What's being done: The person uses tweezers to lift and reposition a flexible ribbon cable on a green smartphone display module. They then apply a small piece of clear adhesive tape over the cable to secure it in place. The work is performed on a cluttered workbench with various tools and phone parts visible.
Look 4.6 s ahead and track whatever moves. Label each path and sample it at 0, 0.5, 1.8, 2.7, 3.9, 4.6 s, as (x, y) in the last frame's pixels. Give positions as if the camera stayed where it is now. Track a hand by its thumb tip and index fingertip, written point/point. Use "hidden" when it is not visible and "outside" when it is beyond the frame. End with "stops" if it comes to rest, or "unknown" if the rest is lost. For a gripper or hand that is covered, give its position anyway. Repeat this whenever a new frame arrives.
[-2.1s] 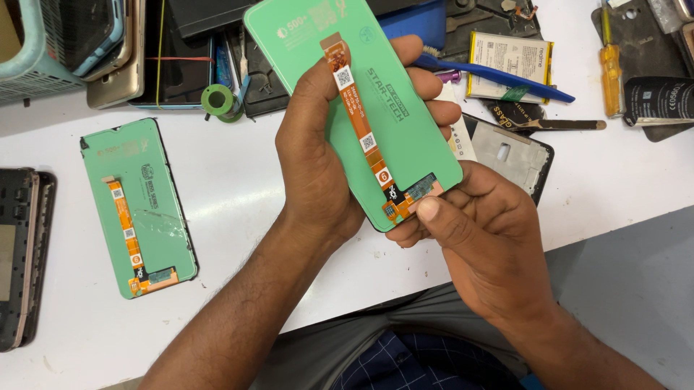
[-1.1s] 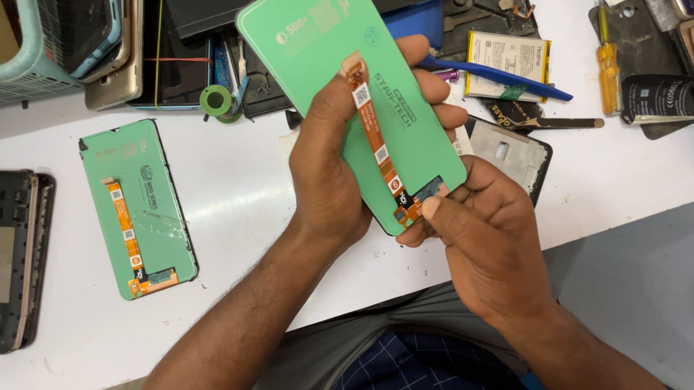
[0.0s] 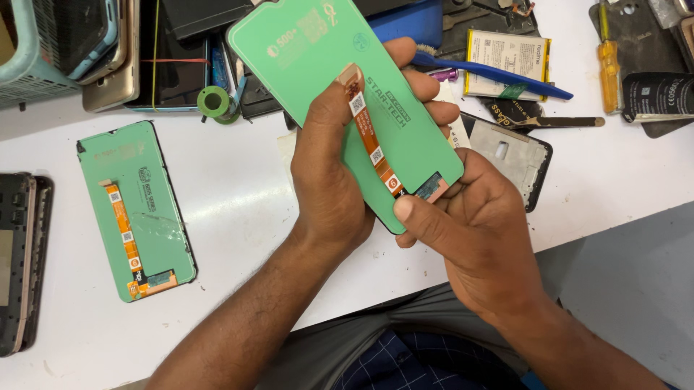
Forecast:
green Star-Tech display module with orange ribbon cable: (347, 105) (354, 107) (355, 108) (353, 111) (408, 74) (412, 57)
left hand: (336, 87)/(407, 60) (336, 81)/(412, 60) (326, 55)/(414, 48) (322, 55)/(413, 48) (390, 74)/(402, 61) (423, 114)/(416, 82)
right hand: (407, 205)/(413, 177) (461, 159)/(424, 184) (410, 205)/(415, 182) (473, 160)/(416, 180) (489, 138)/(461, 138) (482, 137)/(453, 127)

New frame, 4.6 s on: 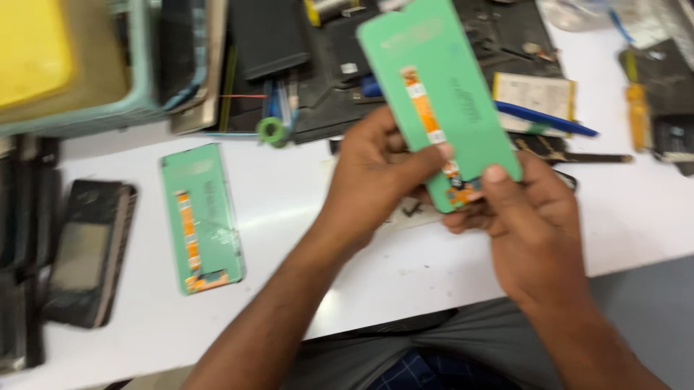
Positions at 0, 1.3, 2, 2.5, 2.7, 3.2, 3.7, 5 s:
green Star-Tech display module with orange ribbon cable: (439, 103) (19, 185) (62, 266) (64, 265) (65, 262) (65, 263) (66, 263) (302, 172)
left hand: (446, 149)/(442, 122) (49, 223)/(53, 200) (76, 293)/(81, 272) (78, 290)/(83, 268) (77, 289)/(84, 267) (77, 288)/(82, 267) (78, 285)/(84, 267) (292, 201)/(305, 176)
right hand: (498, 170)/(473, 159) (230, 256)/(229, 239) (211, 248)/(189, 247) (203, 251)/(194, 247) (202, 255)/(183, 245) (180, 238)/(172, 233) (188, 176)/(192, 176) (420, 235)/(428, 221)

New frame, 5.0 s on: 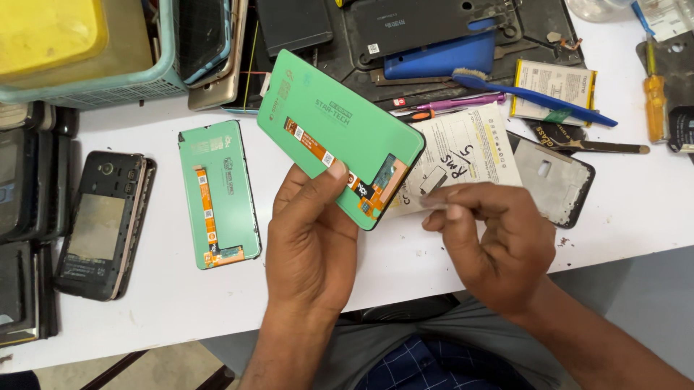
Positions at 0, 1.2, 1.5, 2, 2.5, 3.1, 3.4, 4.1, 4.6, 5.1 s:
green Star-Tech display module with orange ribbon cable: (340, 139) (364, 107) (349, 101) (352, 110) (341, 126) (347, 128) (343, 125) (350, 128) (377, 140) (389, 150)
small piece of clear adhesive tape: (436, 204) (402, 270) (411, 230) (424, 230) (456, 212) (459, 222) (461, 215) (473, 197) (496, 199) (539, 230)
left hand: (331, 166)/(341, 144) (358, 159)/(363, 138) (345, 149)/(355, 134) (349, 153)/(357, 129) (339, 165)/(345, 145) (344, 167)/(350, 146) (352, 165)/(349, 147) (377, 172)/(366, 155) (388, 170)/(381, 151) (399, 183)/(392, 163)
right hand: (453, 207)/(461, 194) (428, 271)/(428, 244) (449, 220)/(438, 216) (462, 227)/(460, 213) (475, 226)/(466, 205) (478, 231)/(460, 210) (476, 215)/(469, 199) (493, 206)/(478, 183) (515, 201)/(517, 184) (537, 236)/(565, 231)

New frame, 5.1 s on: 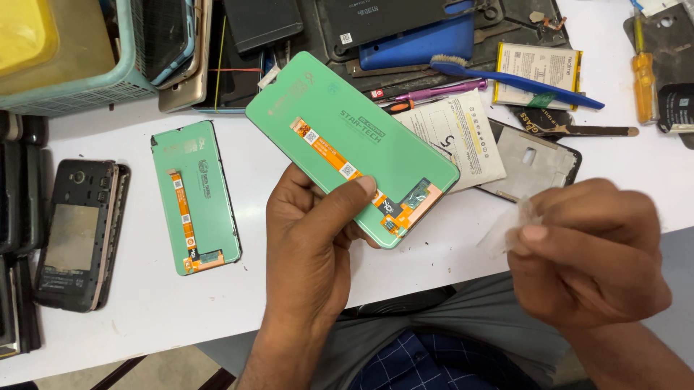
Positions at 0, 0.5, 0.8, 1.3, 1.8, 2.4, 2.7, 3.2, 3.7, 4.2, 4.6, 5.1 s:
green Star-Tech display module with orange ribbon cable: (351, 149) (339, 142) (347, 142) (360, 144) (363, 139) (360, 144) (360, 143) (359, 139) (359, 139) (362, 137) (364, 137) (369, 137)
small piece of clear adhesive tape: (512, 227) (494, 229) (490, 221) (474, 217) (469, 216) (461, 211) (465, 207) (476, 207) (480, 209) (485, 208) (491, 207) (493, 212)
left hand: (363, 184)/(356, 162) (360, 181)/(352, 158) (368, 183)/(356, 160) (376, 180)/(369, 157) (388, 180)/(377, 158) (385, 183)/(377, 163) (385, 186)/(377, 163) (394, 191)/(378, 164) (400, 197)/(381, 167) (406, 199)/(387, 172) (416, 202)/(393, 173) (422, 201)/(399, 172)
right hand: (510, 232)/(537, 228) (504, 253)/(517, 228) (500, 240)/(523, 180) (489, 225)/(475, 208) (484, 221)/(469, 229) (473, 216)/(460, 221) (477, 212)/(465, 210) (486, 212)/(475, 209) (488, 211)/(477, 216) (492, 206)/(482, 216) (499, 209)/(490, 214) (501, 216)/(493, 218)

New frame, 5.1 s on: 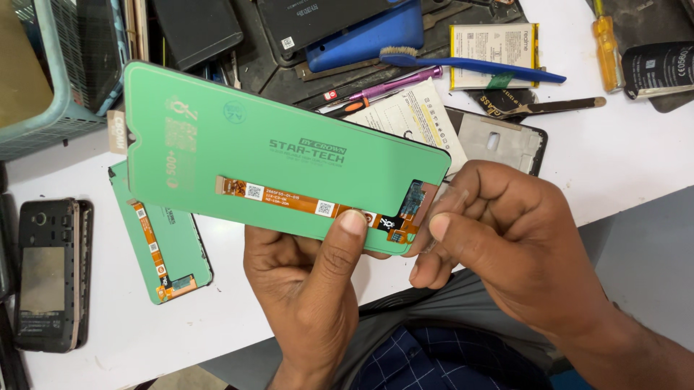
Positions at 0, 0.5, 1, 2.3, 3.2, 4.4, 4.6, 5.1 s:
green Star-Tech display module with orange ribbon cable: (284, 159) (287, 161) (293, 161) (294, 163) (301, 84) (292, 68) (294, 71) (300, 74)
small piece of clear adhesive tape: (436, 217) (438, 216) (444, 213) (443, 213) (451, 154) (463, 143) (462, 144) (468, 146)
left hand: (349, 220)/(324, 191) (351, 220)/(332, 194) (345, 215)/(324, 185) (338, 212)/(327, 182) (353, 141)/(334, 116) (362, 139)/(346, 119) (362, 139)/(346, 119) (367, 142)/(350, 126)
right hand: (444, 220)/(437, 222) (448, 222)/(440, 225) (454, 221)/(439, 224) (447, 222)/(439, 228) (456, 163)/(446, 168) (464, 149)/(457, 153) (464, 151)/(457, 154) (471, 155)/(458, 152)

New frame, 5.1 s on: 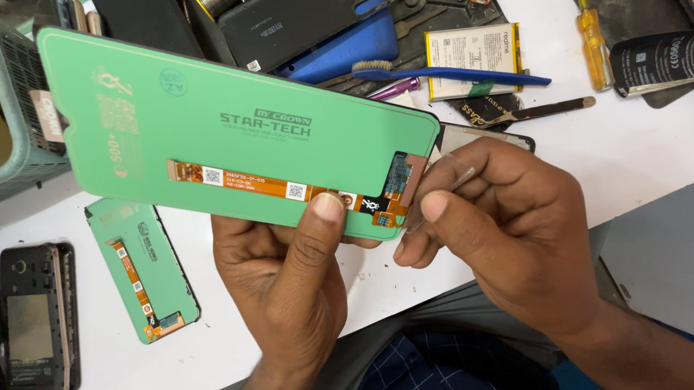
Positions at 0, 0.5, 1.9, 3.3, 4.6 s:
green Star-Tech display module with orange ribbon cable: (241, 136) (243, 137) (251, 145) (285, 152) (278, 172)
small piece of clear adhesive tape: (437, 191) (441, 190) (449, 197) (463, 188) (450, 221)
left hand: (322, 203)/(305, 182) (326, 202)/(308, 182) (336, 212)/(317, 190) (311, 195)/(311, 166) (317, 215)/(306, 187)
right hand: (440, 201)/(427, 197) (443, 199)/(433, 197) (453, 206)/(440, 211) (466, 200)/(450, 205) (458, 237)/(466, 240)

